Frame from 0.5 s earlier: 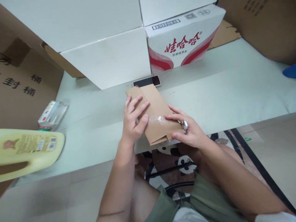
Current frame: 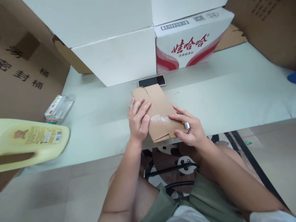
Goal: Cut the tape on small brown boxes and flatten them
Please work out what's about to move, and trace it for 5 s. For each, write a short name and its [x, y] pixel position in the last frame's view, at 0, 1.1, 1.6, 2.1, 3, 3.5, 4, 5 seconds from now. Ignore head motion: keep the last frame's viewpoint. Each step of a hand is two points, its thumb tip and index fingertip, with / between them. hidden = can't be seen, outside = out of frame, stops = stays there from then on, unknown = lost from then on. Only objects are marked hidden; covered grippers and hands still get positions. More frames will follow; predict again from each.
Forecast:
small brown cardboard box: [156, 113] [157, 114] [156, 112] [156, 113] [148, 104] [138, 106] [138, 108] [167, 108]
white utility knife: [187, 126] [194, 111] [209, 126] [196, 126] [194, 109] [190, 103] [187, 102] [187, 102]
left hand: [147, 115]/[151, 104] [149, 117]/[158, 112] [153, 118]/[158, 110] [152, 119]/[156, 112] [137, 113]/[138, 103] [108, 107]/[121, 104] [118, 113]/[116, 113] [139, 111]/[130, 102]
right hand: [171, 131]/[167, 117] [200, 106]/[198, 99] [187, 122]/[177, 115] [173, 119]/[171, 117] [189, 110]/[187, 101] [193, 110]/[192, 95] [164, 122]/[161, 112] [207, 107]/[196, 105]

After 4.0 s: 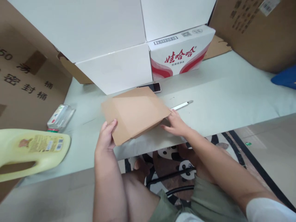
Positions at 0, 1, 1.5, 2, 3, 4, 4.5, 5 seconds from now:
small brown cardboard box: [136, 114] [163, 113] [157, 125] [154, 117] [162, 110] [156, 111] [173, 105] [278, 50]
left hand: [117, 119]/[116, 119] [137, 117]/[129, 109] unknown
right hand: [161, 126]/[158, 116] [198, 110]/[189, 109] [202, 119]/[186, 112] [187, 120]/[184, 111] [188, 110]/[188, 113] [191, 108]/[189, 103] [195, 114]/[193, 110] [271, 73]/[273, 78]

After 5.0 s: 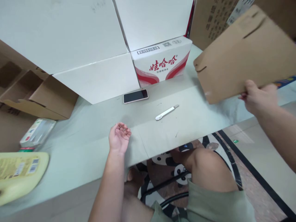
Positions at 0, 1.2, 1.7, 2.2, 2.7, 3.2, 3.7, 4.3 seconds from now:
small brown cardboard box: [245, 59] [195, 56] stops
small brown cardboard box: [42, 97] [42, 97] [44, 101] [47, 112] [138, 130] [140, 129] [139, 134] [127, 120]
white utility knife: [166, 113] [118, 119] [22, 114] [53, 126] [166, 133] [166, 125] [165, 136] [166, 132]
left hand: [118, 123]/[121, 125] [70, 141]/[78, 141] [52, 149]/[59, 149] outside [92, 130]/[97, 121] [104, 125]/[109, 124] [117, 123]/[118, 121] [97, 121]/[96, 121]
right hand: [242, 78]/[245, 82] [128, 118]/[126, 117] [44, 114]/[37, 106] [76, 117]/[65, 110] [165, 122]/[154, 121] [158, 126]/[161, 113] [159, 132]/[153, 132] [160, 129]/[159, 134]

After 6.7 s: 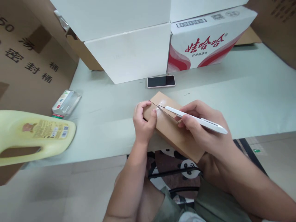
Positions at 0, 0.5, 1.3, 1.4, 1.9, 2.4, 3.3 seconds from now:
small brown cardboard box: [173, 126] [174, 126] [173, 127] [173, 127] [176, 129] [153, 121] [160, 108]
white utility knife: [193, 120] [190, 122] [194, 127] [196, 127] [247, 108] [201, 102] [203, 98]
left hand: [155, 109]/[151, 105] [155, 109]/[151, 105] [155, 111]/[150, 106] [154, 111]/[150, 105] [151, 109]/[146, 105] [122, 102]/[121, 102] [122, 108]/[129, 108]
right hand: [179, 115]/[179, 118] [179, 118]/[171, 116] [183, 120]/[174, 121] [185, 121]/[177, 123] [238, 109]/[233, 95] [188, 112]/[195, 101] [181, 123]/[180, 110]

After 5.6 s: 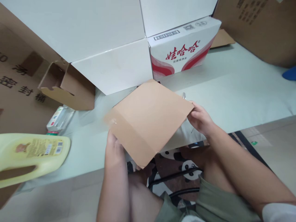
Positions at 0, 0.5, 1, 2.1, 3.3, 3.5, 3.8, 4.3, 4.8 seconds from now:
small brown cardboard box: [149, 122] [148, 112] [157, 102] [154, 106] [254, 76] outside [223, 41] stops
white utility knife: [184, 97] [184, 97] [184, 97] [184, 97] [184, 97] [184, 97] [184, 97] [184, 108] [109, 114]
right hand: [187, 112]/[184, 109] [186, 106]/[184, 109] [187, 102]/[190, 106] [181, 109]/[187, 99] [264, 114]/[275, 126] outside [228, 62]/[228, 65] [180, 113]/[178, 109] [133, 113]/[134, 108]

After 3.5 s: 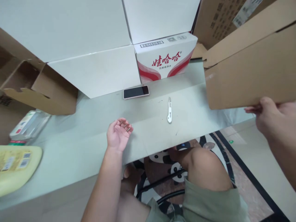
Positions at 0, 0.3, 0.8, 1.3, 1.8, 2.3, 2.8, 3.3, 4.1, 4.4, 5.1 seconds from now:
small brown cardboard box: [252, 62] [201, 55] stops
small brown cardboard box: [43, 89] [43, 89] [43, 89] [43, 89] [49, 93] [108, 125] [139, 122] [144, 119] [148, 120] [131, 108] [148, 111]
white utility knife: [169, 111] [169, 111] [169, 112] [111, 111] [13, 100] [126, 131] [183, 140] [189, 128] [198, 121] [177, 121] [185, 136]
left hand: [118, 120]/[123, 122] [121, 117]/[125, 119] [112, 121]/[118, 122] [60, 141]/[68, 141] [46, 145]/[52, 145] [16, 159]/[21, 151] [97, 132]/[111, 131] [99, 131]/[109, 124] [118, 124]/[123, 120] [96, 121]/[100, 117] [137, 124]/[141, 125]
right hand: [260, 97]/[257, 102] [205, 73]/[204, 76] [166, 117]/[164, 114] [118, 118]/[120, 113] [29, 112]/[35, 110] [110, 117]/[116, 125] [159, 125]/[153, 124] [166, 121]/[159, 121] [173, 120]/[167, 111] [162, 122]/[156, 113] [171, 135]/[153, 125]

